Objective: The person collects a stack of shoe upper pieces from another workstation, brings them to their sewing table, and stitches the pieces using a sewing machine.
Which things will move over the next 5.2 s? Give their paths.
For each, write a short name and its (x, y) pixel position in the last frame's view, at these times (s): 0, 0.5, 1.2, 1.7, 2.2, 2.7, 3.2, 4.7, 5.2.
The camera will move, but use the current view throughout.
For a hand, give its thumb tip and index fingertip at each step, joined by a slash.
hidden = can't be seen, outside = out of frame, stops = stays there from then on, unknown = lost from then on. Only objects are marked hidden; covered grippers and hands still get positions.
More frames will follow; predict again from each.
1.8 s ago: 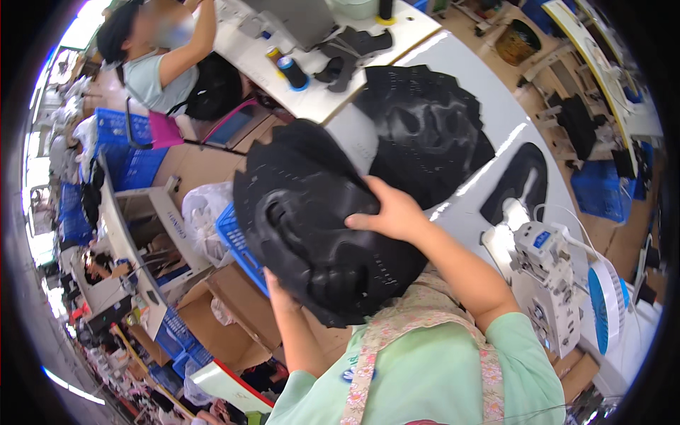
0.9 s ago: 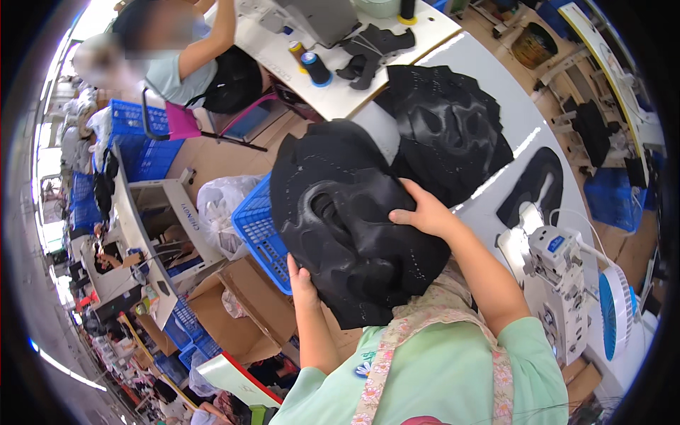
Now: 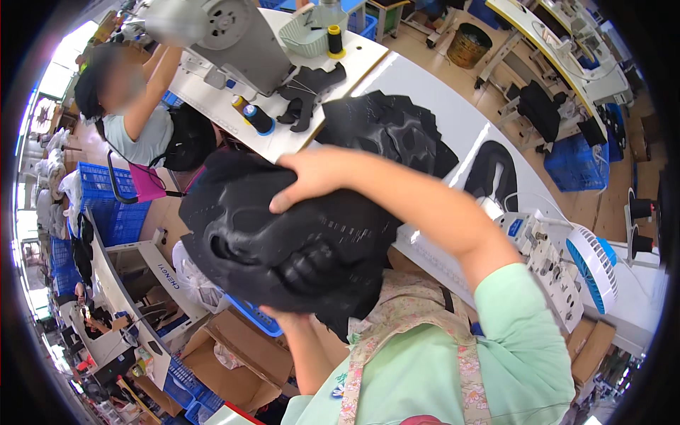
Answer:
stack of black shoe uppers: (289, 236) (407, 157) (397, 167) (378, 168) (381, 161) (396, 150) (402, 152) (374, 128) (367, 136)
left hand: (254, 310)/(266, 261) (472, 216)/(473, 223) (466, 184)/(467, 196) (446, 194)/(452, 192) (373, 152)/(333, 113) (379, 160)/(347, 128) (384, 112)/(368, 112) (319, 135)/(311, 122) (333, 110)/(323, 107)
right hand: (278, 212)/(283, 173) (385, 123)/(351, 102) (402, 115)/(366, 114) (369, 128)/(349, 123) (354, 131)/(337, 123) (446, 109)/(470, 93) (459, 134)/(453, 138) (407, 138)/(430, 124) (406, 121)/(425, 129)

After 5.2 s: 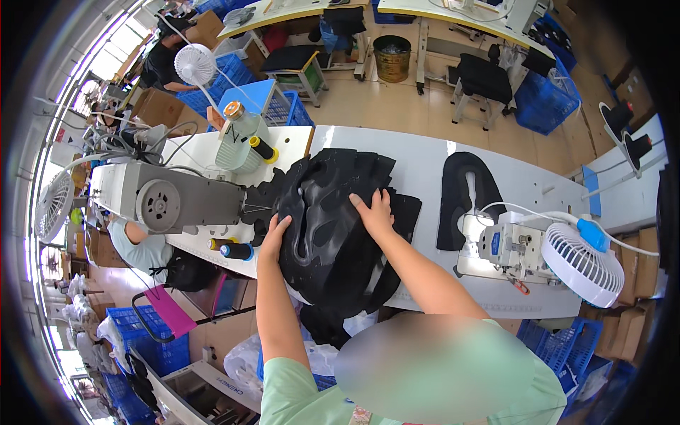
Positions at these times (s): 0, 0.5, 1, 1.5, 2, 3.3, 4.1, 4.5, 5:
stack of black shoe uppers: (327, 223) (334, 216) (334, 213) (336, 214) (335, 213) (335, 208) (334, 205) (340, 210) (339, 205)
left hand: (288, 217)/(282, 212) (301, 187)/(297, 180) (307, 183)/(300, 175) (320, 176)/(301, 168) (321, 171)/(306, 165) (316, 180)/(299, 174) (313, 175)/(301, 173) (317, 179)/(309, 176) (315, 180)/(307, 175)
right hand: (350, 196)/(375, 186) (353, 184)/(377, 180) (377, 197)/(397, 183) (393, 233)/(402, 211) (392, 236)/(396, 216) (389, 227)/(392, 208) (376, 203)/(380, 186) (343, 152)/(380, 148) (340, 161)/(371, 141)

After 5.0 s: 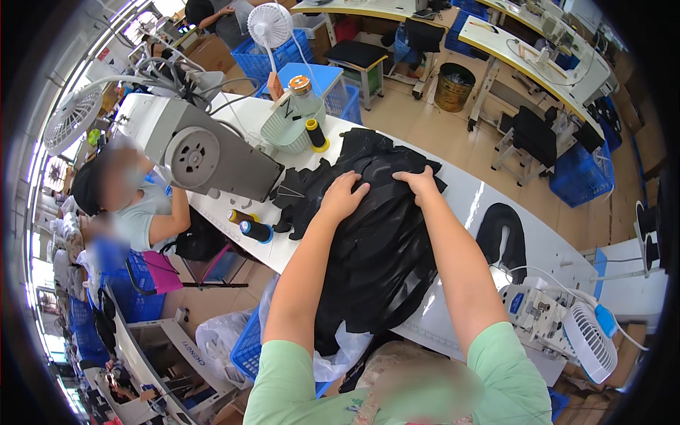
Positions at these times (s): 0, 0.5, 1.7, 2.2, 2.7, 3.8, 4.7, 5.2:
stack of black shoe uppers: (374, 218) (356, 229) (345, 222) (357, 222) stops
left hand: (365, 188)/(356, 179) (287, 238)/(291, 233) (270, 241)/(268, 240) (275, 266)/(270, 263) (300, 332)/(300, 330) (374, 385)/(372, 383) (414, 323)/(409, 328) (417, 327)/(409, 329)
right hand: (394, 176)/(427, 167) (393, 203)/(424, 185) (383, 216)/(405, 201) (406, 274)/(421, 250) (434, 365)/(434, 358) (478, 366)/(481, 349) (461, 364)/(471, 348) (460, 361)/(467, 344)

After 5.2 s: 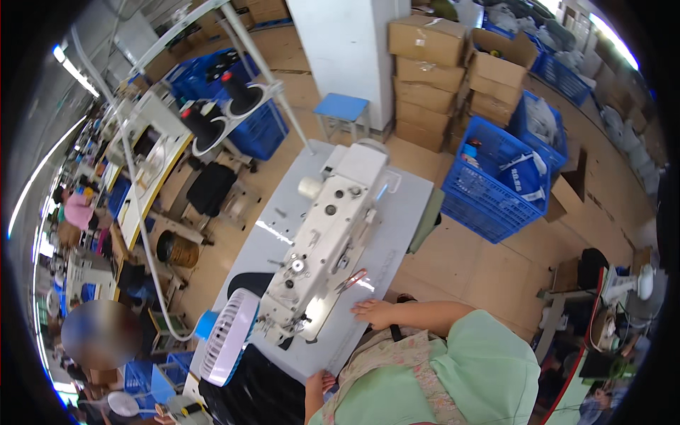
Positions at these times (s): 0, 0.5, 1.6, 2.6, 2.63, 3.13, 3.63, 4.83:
left hand: (327, 372)/(331, 376) (322, 371)/(327, 375) (331, 367)/(337, 369) (322, 368)/(330, 370) (323, 368)/(330, 370) (358, 374)/(358, 373) unknown
right hand: (375, 324)/(358, 318) (381, 318)/(364, 311) (416, 301)/(421, 289) (419, 295)/(421, 288) (420, 296)/(423, 289) (425, 301)/(428, 296) (498, 307)/(501, 305) (408, 267)/(408, 270)

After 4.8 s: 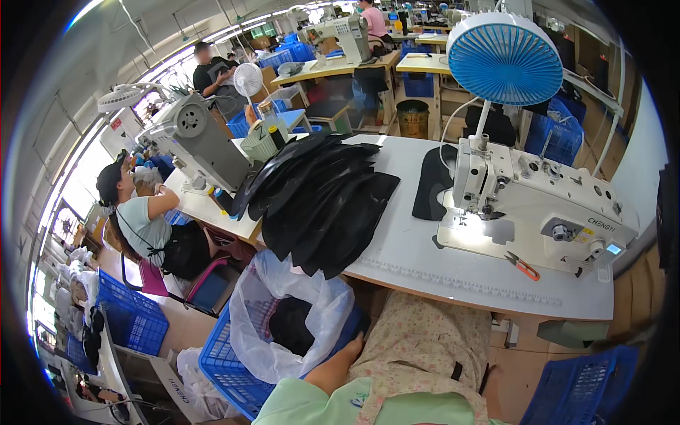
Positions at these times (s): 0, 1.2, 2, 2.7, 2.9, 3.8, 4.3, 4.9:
single black shoe upper: (433, 183) (433, 183) (428, 190) (443, 221) (444, 226) (452, 240) (450, 247) (455, 248)
orange thread snips: (523, 267) (542, 272) (558, 278) stops
right hand: (508, 352)/(504, 353) (536, 278)/(544, 269) (501, 225)/(505, 216) (499, 230)/(495, 222) (502, 244)/(495, 237) (476, 261)/(470, 253) (471, 256)/(472, 252) (471, 258)/(470, 248)

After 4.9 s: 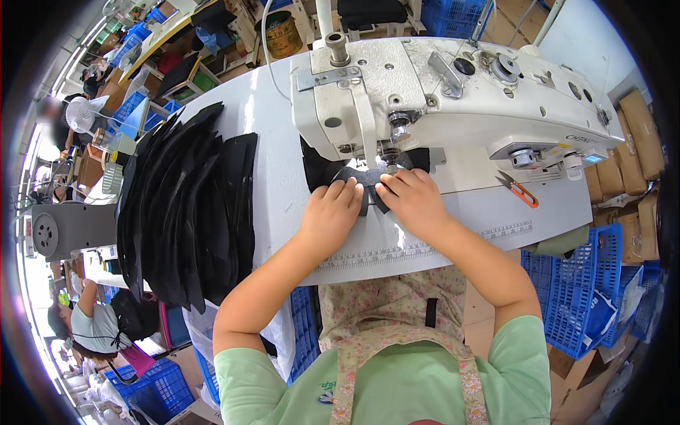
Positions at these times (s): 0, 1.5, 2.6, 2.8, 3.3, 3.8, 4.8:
single black shoe upper: (367, 181) (366, 175) (367, 176) (366, 177) (367, 177) (367, 177) (356, 161)
left hand: (349, 210)/(359, 186) (351, 194)/(358, 179) (351, 194)/(356, 177) (351, 195)/(354, 180) (351, 194)/(355, 177) (351, 195)/(355, 179) (334, 189)/(353, 168)
right hand: (391, 200)/(385, 188) (391, 191)/(379, 176) (389, 192)/(380, 177) (388, 192)/(379, 177) (387, 192)/(378, 177) (387, 193)/(378, 177) (501, 211)/(508, 200)

